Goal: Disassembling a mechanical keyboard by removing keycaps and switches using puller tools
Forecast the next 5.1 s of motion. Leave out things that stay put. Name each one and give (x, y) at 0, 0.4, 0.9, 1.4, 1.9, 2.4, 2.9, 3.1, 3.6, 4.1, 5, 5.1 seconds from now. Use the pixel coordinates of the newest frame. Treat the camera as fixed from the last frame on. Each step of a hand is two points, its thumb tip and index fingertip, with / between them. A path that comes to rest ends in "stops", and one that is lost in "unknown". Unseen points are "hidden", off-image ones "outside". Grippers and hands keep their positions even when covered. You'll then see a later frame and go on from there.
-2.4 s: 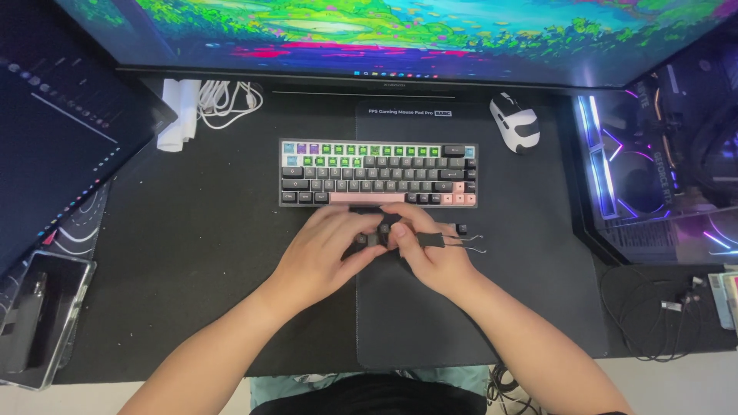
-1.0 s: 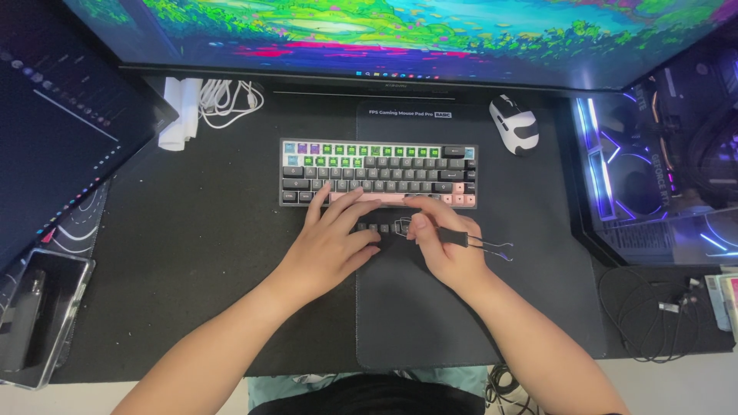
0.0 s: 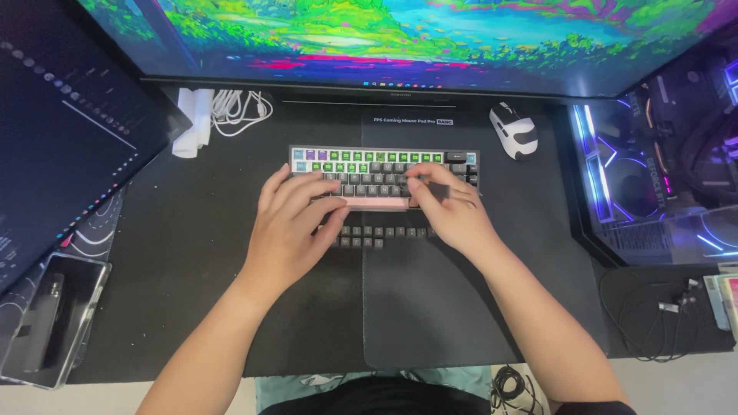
wire keycap puller with black handle: (443, 190) (399, 157) (386, 148) (398, 136) (448, 222) (444, 231) (447, 226) (457, 219) (476, 224) (472, 235) stops
black keycap: (375, 167) (375, 167) (375, 167) (376, 167) (402, 225) (391, 230) (404, 228) (411, 220) hidden hidden hidden hidden
left hand: (346, 214)/(346, 205) (342, 211)/(344, 206) (342, 212)/(343, 206) (359, 200)/(360, 181) (404, 235)/(405, 213) (403, 243)/(405, 222) (402, 240)/(400, 233) (400, 236)/(397, 228) (400, 250)/(401, 238) (393, 257)/(393, 244) stops
right hand: (415, 181)/(409, 175) (381, 159)/(382, 169) (368, 160)/(377, 164) (372, 133)/(382, 179) (420, 204)/(406, 220) (410, 217)/(397, 214) (417, 212)/(401, 196) (428, 204)/(413, 187) (446, 201)/(428, 181) (442, 214)/(420, 195) (439, 214)/(421, 201) (442, 211)/(423, 204)

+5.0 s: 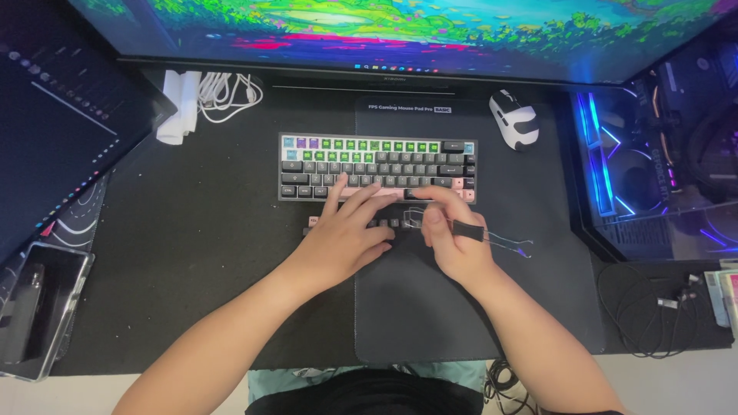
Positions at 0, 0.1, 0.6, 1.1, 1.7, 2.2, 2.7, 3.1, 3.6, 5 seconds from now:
wire keycap puller with black handle: (467, 229) (469, 228) (470, 219) (464, 187) (394, 146) (407, 129) (437, 222) (439, 227) (452, 216) (442, 182)
black keycap: (382, 156) (382, 156) (382, 156) (382, 156) (381, 157) (380, 158) (393, 221) (396, 223) hidden (391, 237)
left hand: (389, 248)/(389, 234) (387, 247)/(387, 236) (386, 244)/(388, 229) (391, 245)/(390, 216) (360, 200)/(360, 172) (364, 203)/(363, 177) (389, 229)/(386, 222) (387, 229)/(392, 217) (393, 232)/(387, 218) (377, 219)/(376, 195)
right hand: (433, 208)/(415, 195) (436, 205)/(417, 197) (430, 197)/(426, 194) (437, 168)/(426, 172) (378, 145)/(382, 155) (382, 128)/(386, 167) (405, 200)/(396, 224) (408, 210)/(399, 211) (425, 198)/(415, 188) (417, 168)/(412, 169)

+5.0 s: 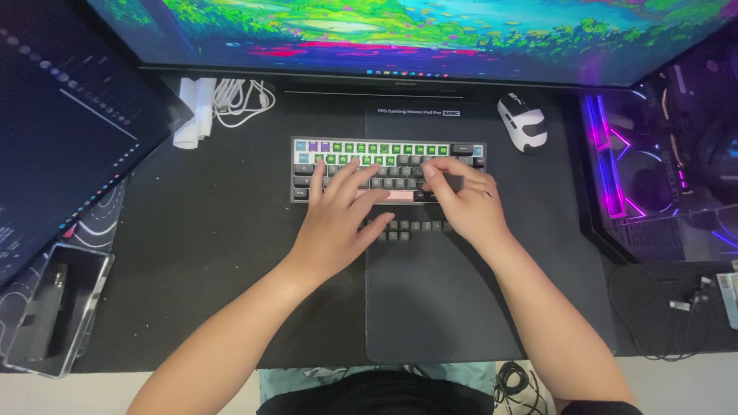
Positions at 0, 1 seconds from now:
wire keycap puller with black handle: (453, 182) (418, 135)
right hand: (428, 169)/(423, 169) (400, 131)/(409, 158)

